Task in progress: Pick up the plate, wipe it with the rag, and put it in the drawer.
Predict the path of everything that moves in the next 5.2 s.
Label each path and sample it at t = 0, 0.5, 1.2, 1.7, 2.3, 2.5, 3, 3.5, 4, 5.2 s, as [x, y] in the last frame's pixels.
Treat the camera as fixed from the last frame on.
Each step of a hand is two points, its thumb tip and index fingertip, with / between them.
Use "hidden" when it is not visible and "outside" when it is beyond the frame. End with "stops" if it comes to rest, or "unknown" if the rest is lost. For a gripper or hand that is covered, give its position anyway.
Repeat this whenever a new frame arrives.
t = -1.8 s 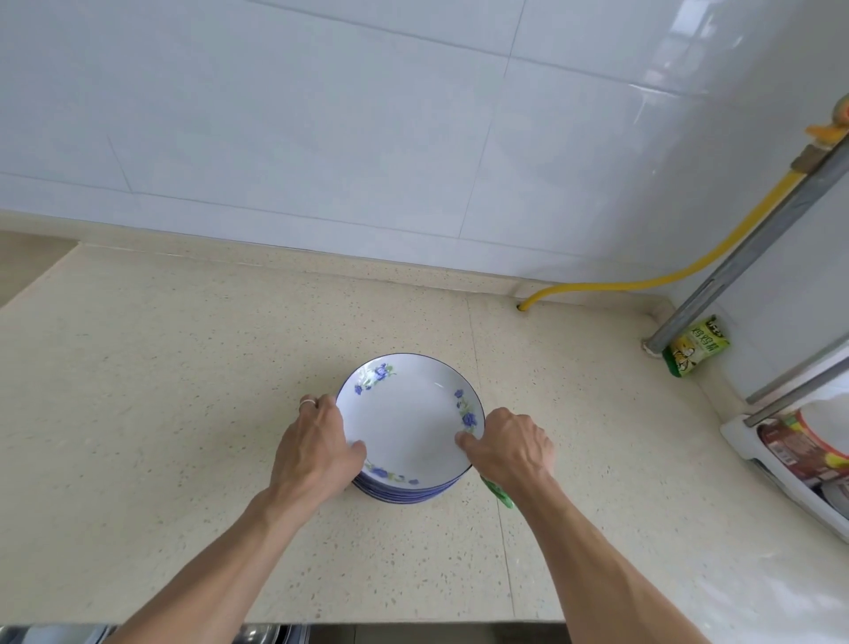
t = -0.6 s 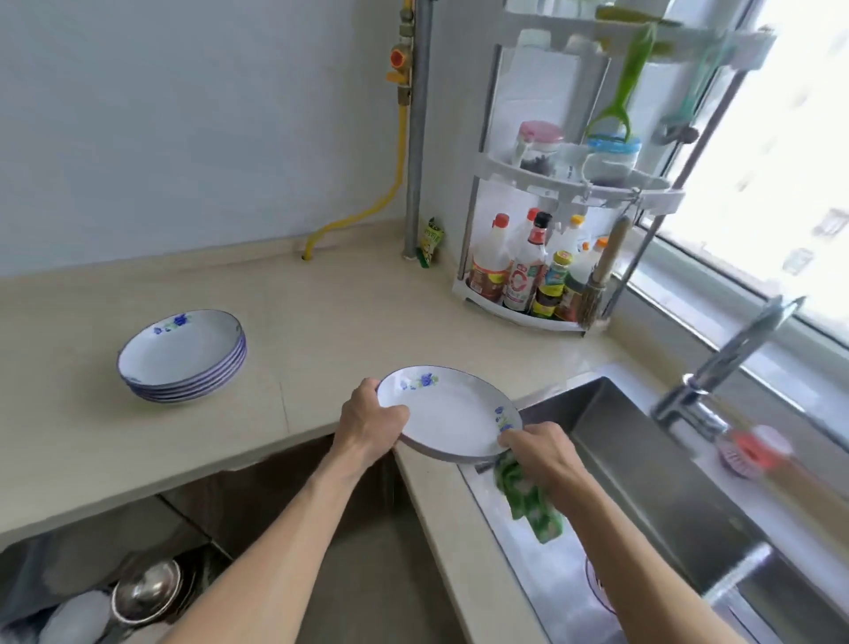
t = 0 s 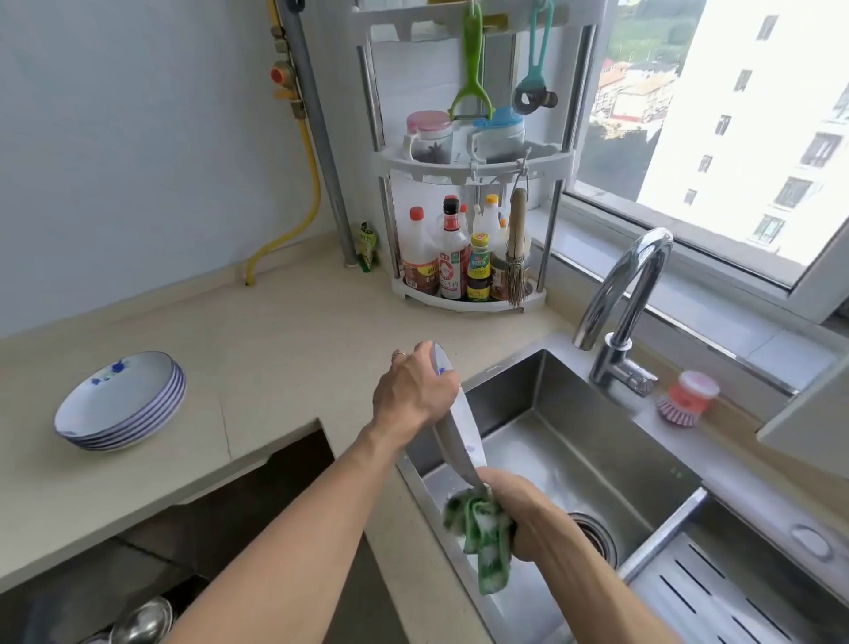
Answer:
white plate with blue flowers: [458, 418] [451, 403] [469, 421] [452, 406] [452, 388] [459, 383] [443, 383] [464, 370] [448, 379] [425, 386]
green and white striped rag: [482, 534] [481, 509] [441, 373] [411, 404] [460, 400] [434, 389] [474, 394] [456, 400] [470, 402] [455, 395]
left hand: [445, 364]/[431, 345] [420, 373]/[412, 358] [403, 361]/[426, 379] [392, 347]/[414, 360] [398, 334]/[415, 362] [391, 329]/[411, 354] [378, 330]/[398, 361] [407, 323]/[413, 336] [426, 370]/[412, 342] [377, 358]/[390, 331]
right hand: [463, 486]/[463, 505] [473, 460]/[470, 472] [431, 404]/[415, 365] [418, 442]/[393, 401] [469, 412]/[464, 380] [448, 419]/[409, 401] [455, 468]/[450, 386] [431, 488]/[424, 404] [470, 434]/[454, 420] [466, 465]/[439, 405]

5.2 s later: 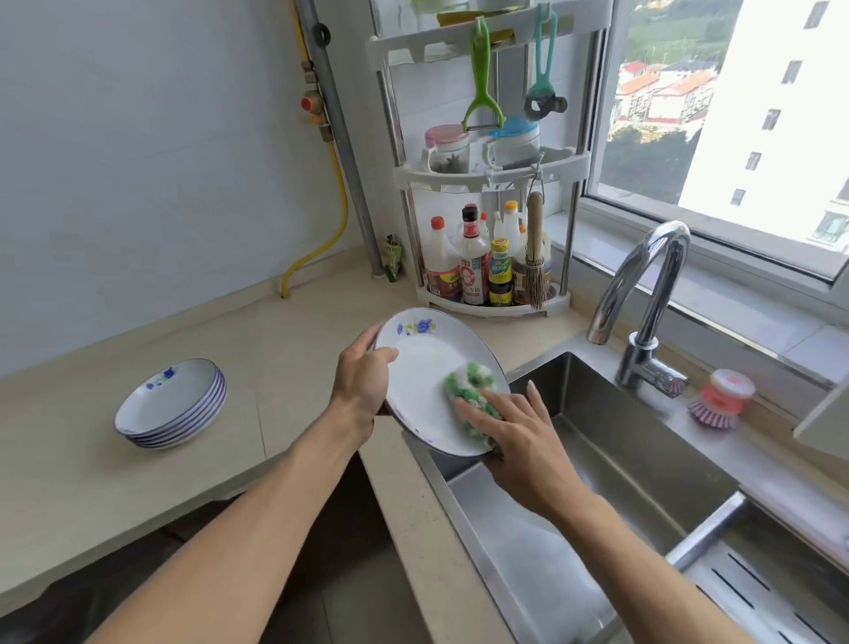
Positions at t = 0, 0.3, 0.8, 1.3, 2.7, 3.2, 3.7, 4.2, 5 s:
white plate with blue flowers: [440, 381] [453, 366] [437, 372] [441, 396] [465, 398] [483, 410] [485, 456] [462, 454] [492, 427]
green and white striped rag: [471, 392] [462, 380] [434, 397] [475, 372] [508, 419] [535, 406] [515, 378] [483, 362] [560, 448]
left hand: [393, 355]/[406, 329] [429, 386]/[403, 345] [393, 356]/[393, 321] [393, 367]/[414, 344] [422, 363]/[433, 359] [480, 434]/[483, 438] [506, 445]/[501, 403] [498, 434]/[497, 390] [508, 435]/[503, 374]
right hand: [484, 460]/[455, 400] [464, 432]/[440, 402] [459, 422]/[415, 423] [486, 393]/[463, 398] [527, 461]/[502, 438] [545, 437]/[522, 406] [518, 368]/[520, 345] [477, 377]/[467, 358] [556, 373]/[543, 396]

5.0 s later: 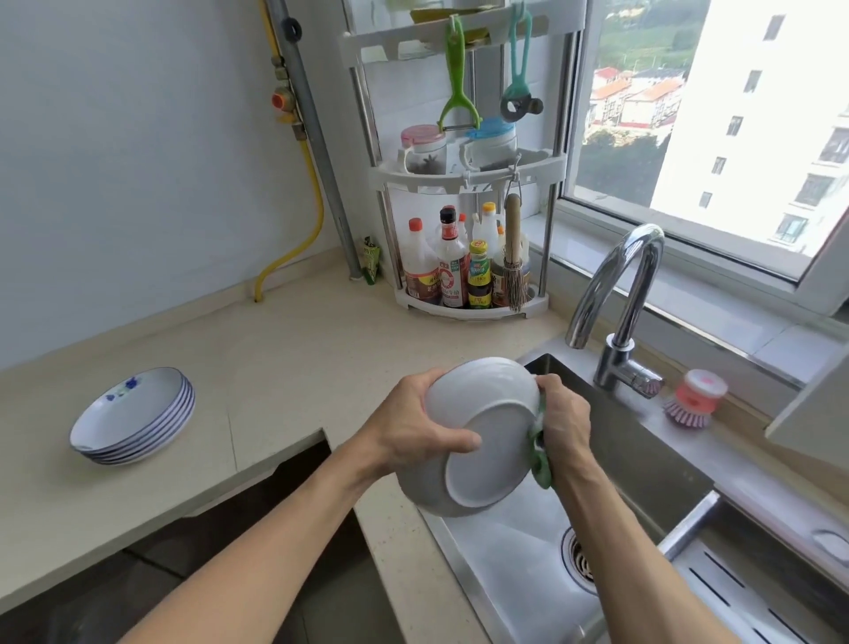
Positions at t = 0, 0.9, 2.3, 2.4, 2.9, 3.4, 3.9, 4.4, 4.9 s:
white plate with blue flowers: [471, 436] [449, 433] [443, 448] [435, 450] [455, 461] [436, 442] [440, 449] [441, 455] [445, 438]
green and white striped rag: [540, 454] [497, 391] [490, 396] [460, 380] [495, 393] [477, 384] [473, 374] [439, 366] [487, 396]
left hand: [487, 445]/[481, 381] [474, 430]/[465, 384] [455, 446]/[461, 404] [460, 437]/[459, 395] [468, 461]/[472, 415] [454, 439]/[454, 398] [460, 446]/[461, 401] [458, 445]/[462, 408] [458, 425]/[452, 386]
right hand: [534, 378]/[522, 402] [500, 357]/[477, 338] [497, 359]/[472, 350] [468, 370]/[451, 347] [482, 361]/[485, 391] [486, 355]/[461, 354] [488, 358]/[460, 357] [451, 357]/[435, 353] [497, 367]/[478, 352]

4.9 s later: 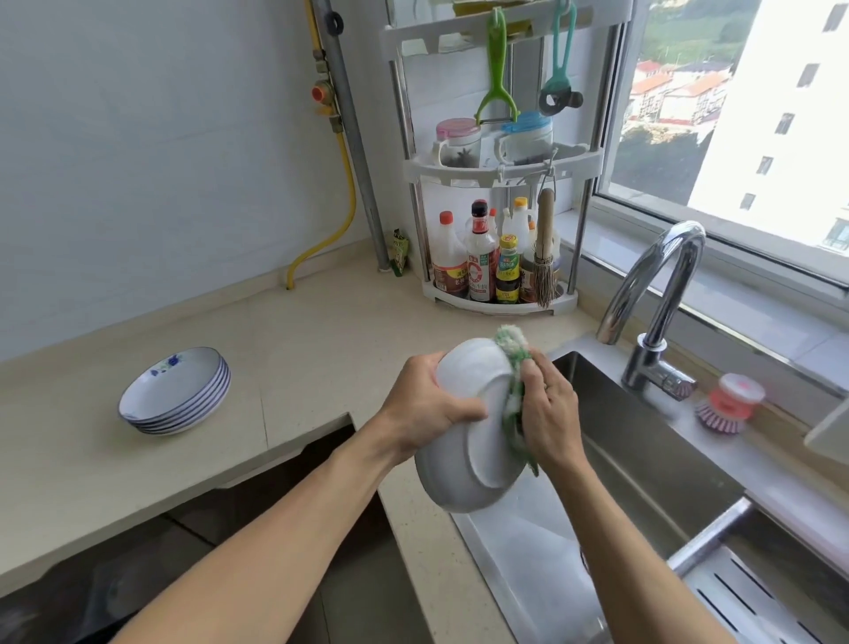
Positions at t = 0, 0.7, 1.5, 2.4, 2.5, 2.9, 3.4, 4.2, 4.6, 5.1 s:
white plate with blue flowers: [472, 425] [449, 407] [285, 486] outside outside outside outside outside outside outside
green and white striped rag: [515, 388] [476, 370] [267, 440] outside outside outside outside outside outside outside
left hand: [486, 413]/[481, 375] [450, 389]/[436, 359] [265, 464]/[262, 431] outside outside outside outside outside outside outside
right hand: [526, 359]/[507, 344] [481, 341]/[473, 321] [269, 436]/[259, 398] outside outside outside outside outside outside outside

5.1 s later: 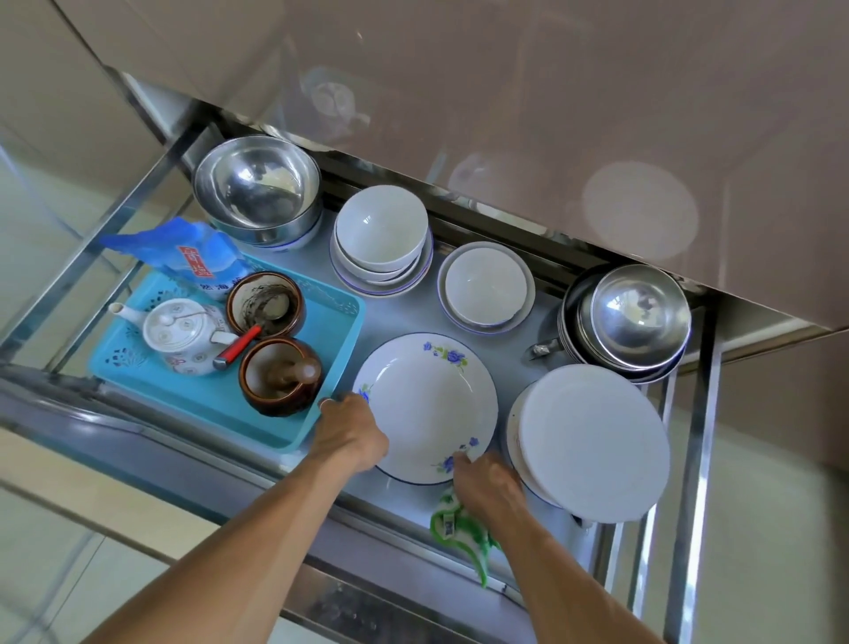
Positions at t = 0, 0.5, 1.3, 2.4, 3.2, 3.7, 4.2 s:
green and white striped rag: [462, 531] [521, 595] hidden hidden hidden hidden hidden
left hand: [373, 443]/[351, 412] [434, 474]/[430, 393] unknown
right hand: [467, 449]/[472, 466] [494, 519]/[510, 468] unknown

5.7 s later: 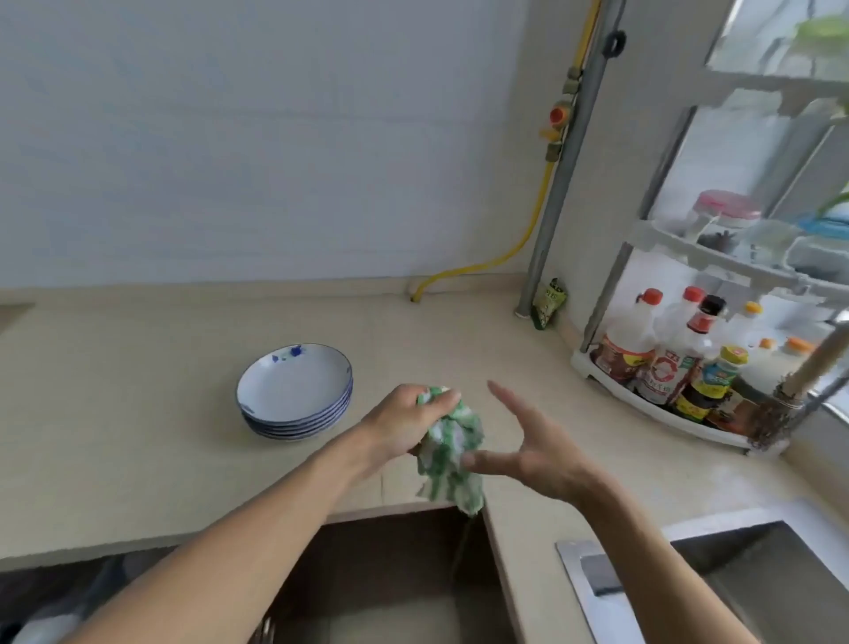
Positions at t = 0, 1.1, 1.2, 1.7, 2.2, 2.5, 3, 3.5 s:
green and white striped rag: [450, 449] [356, 439] [356, 437] [404, 441] [615, 595] outside outside [828, 578]
white plate with blue flowers: [295, 382] [306, 391] [307, 391] [361, 377] [535, 463] [655, 535] [709, 576] [735, 598]
left hand: [457, 388]/[450, 421] [248, 406]/[240, 395] [250, 403]/[241, 394] [307, 369]/[301, 375] [487, 439]/[500, 441] [619, 498]/[619, 484] [718, 521]/[714, 499] [751, 506]/[723, 547]
right hand: [456, 461]/[478, 386] [337, 398]/[348, 405] [339, 398]/[348, 404] [396, 395]/[403, 403] [601, 514]/[609, 529] [757, 605]/outside outside [765, 602]/[727, 604]

